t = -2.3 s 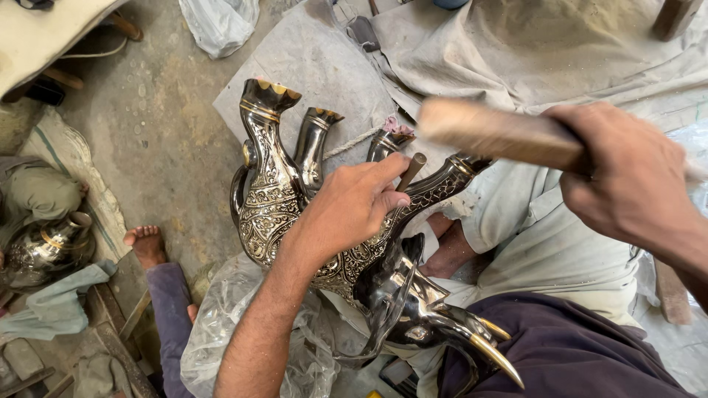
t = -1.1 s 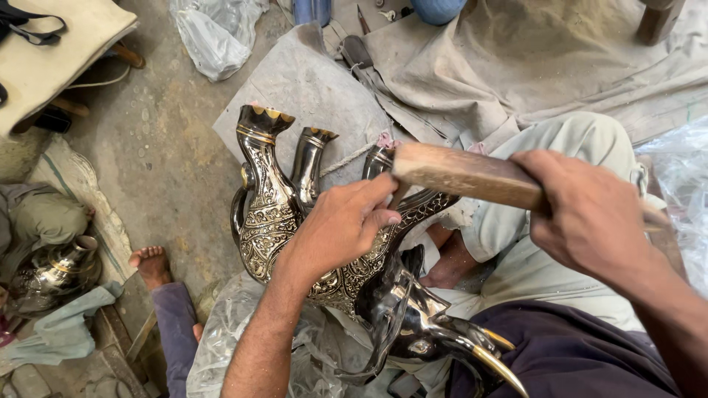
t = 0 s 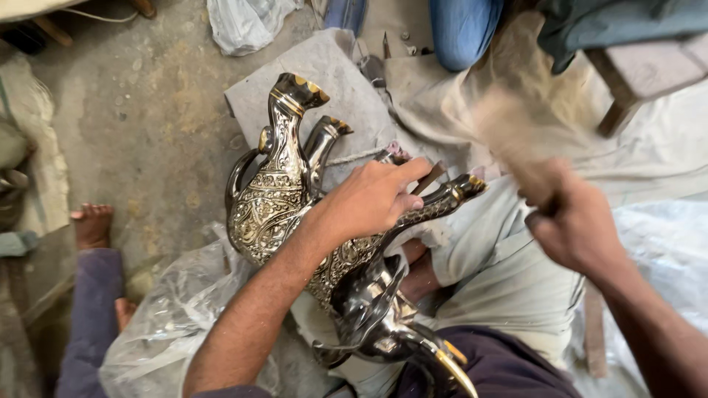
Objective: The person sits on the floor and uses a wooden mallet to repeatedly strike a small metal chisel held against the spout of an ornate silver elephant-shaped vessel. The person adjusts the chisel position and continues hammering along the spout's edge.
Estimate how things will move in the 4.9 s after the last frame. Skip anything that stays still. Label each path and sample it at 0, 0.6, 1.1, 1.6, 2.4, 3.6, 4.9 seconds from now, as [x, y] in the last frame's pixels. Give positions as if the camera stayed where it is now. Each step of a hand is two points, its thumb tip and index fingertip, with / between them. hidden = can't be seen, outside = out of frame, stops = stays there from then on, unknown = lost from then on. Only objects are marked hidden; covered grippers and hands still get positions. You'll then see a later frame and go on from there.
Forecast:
wooden mallet: [524, 160] [532, 172] [561, 210] [543, 215] [581, 209] [579, 171] [559, 206]
small metal chisel: [425, 181] [429, 182] [442, 180] [461, 186] [465, 180] [460, 172] [456, 170]
left hand: [421, 202]/[427, 169] [420, 206]/[425, 175] [431, 204]/[451, 172] [435, 195]/[463, 183] [439, 194]/[469, 176] [434, 190]/[464, 165] [436, 181]/[464, 161]
right hand: [530, 207]/[537, 170] [541, 218]/[541, 176] [530, 251]/[547, 225] [528, 260]/[554, 235] [514, 232]/[551, 206] [529, 216]/[558, 180] [506, 239]/[536, 213]

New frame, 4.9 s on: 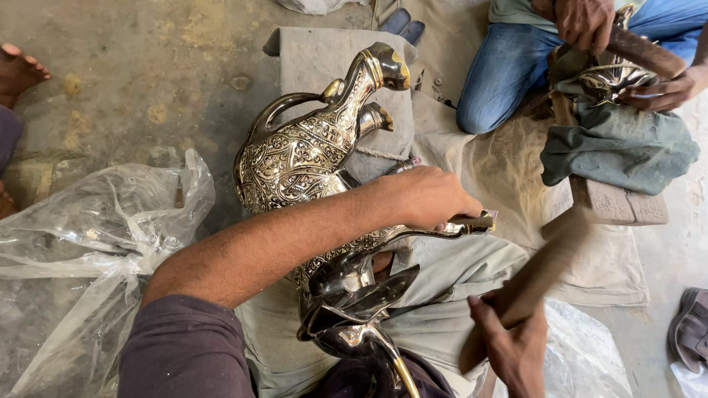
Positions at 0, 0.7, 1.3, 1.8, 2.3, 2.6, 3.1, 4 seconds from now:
wooden mallet: [528, 287] [522, 281] [521, 282] [531, 280] [486, 281] [522, 288] [519, 286] [523, 236]
small metal chisel: [468, 222] [464, 220] [462, 217] [461, 218] [456, 235] [457, 229] [454, 224] [456, 205]
left hand: [447, 223]/[477, 218] [436, 225]/[458, 214] [432, 224]/[454, 212] [435, 224]/[464, 215] [435, 228]/[443, 233] [437, 222]/[459, 229] [425, 223]/[459, 222] [427, 208]/[445, 201]
right hand: [477, 297]/[502, 287] [467, 298]/[491, 291] [469, 298]/[492, 285] [473, 303]/[498, 295] [454, 294]/[477, 291] [461, 289]/[488, 283] [463, 287]/[489, 283] [491, 268]/[521, 243]

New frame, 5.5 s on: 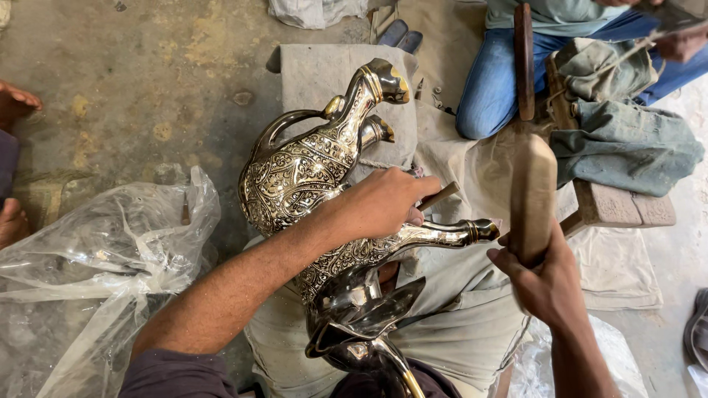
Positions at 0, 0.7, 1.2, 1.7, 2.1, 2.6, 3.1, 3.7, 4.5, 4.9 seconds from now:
wooden mallet: [531, 216] [516, 213] [536, 262] [511, 261] [495, 263] [525, 254] [546, 251] [510, 235] [536, 229] [542, 230]
small metal chisel: [436, 198] [434, 203] [438, 203] [438, 232] [437, 234] [437, 228] [435, 221] [434, 212] [430, 213] [427, 213]
left hand: [423, 221]/[427, 196] [419, 222]/[433, 198] [415, 221]/[446, 193] [403, 219]/[448, 225] [414, 220]/[443, 229] [412, 219]/[440, 227] [408, 218]/[435, 217] [399, 217]/[438, 202] [402, 225]/[427, 207] [401, 226]/[428, 205]
right hand: [496, 256]/[516, 230] [497, 254]/[525, 225] [495, 281]/[523, 271] [490, 275]/[514, 260] [477, 277]/[501, 265] [477, 268]/[509, 259] [486, 264]/[511, 250] [496, 267]/[517, 247] [497, 263]/[512, 248] [493, 267]/[510, 248]

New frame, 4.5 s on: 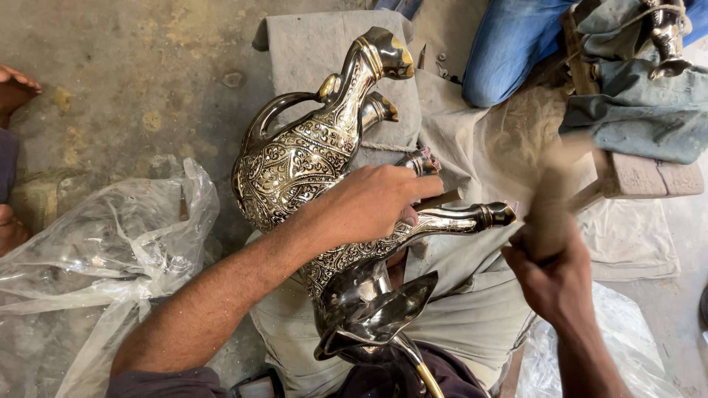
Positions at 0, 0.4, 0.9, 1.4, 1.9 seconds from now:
wooden mallet: [550, 210] [557, 212] [537, 198] [566, 194] [557, 199]
small metal chisel: [436, 201] [433, 202] [424, 202] [419, 196] [418, 197]
right hand: [508, 247]/[524, 230] [503, 252]/[521, 231] [515, 238]/[533, 221] [531, 234]/[557, 213] [524, 237]/[545, 211]

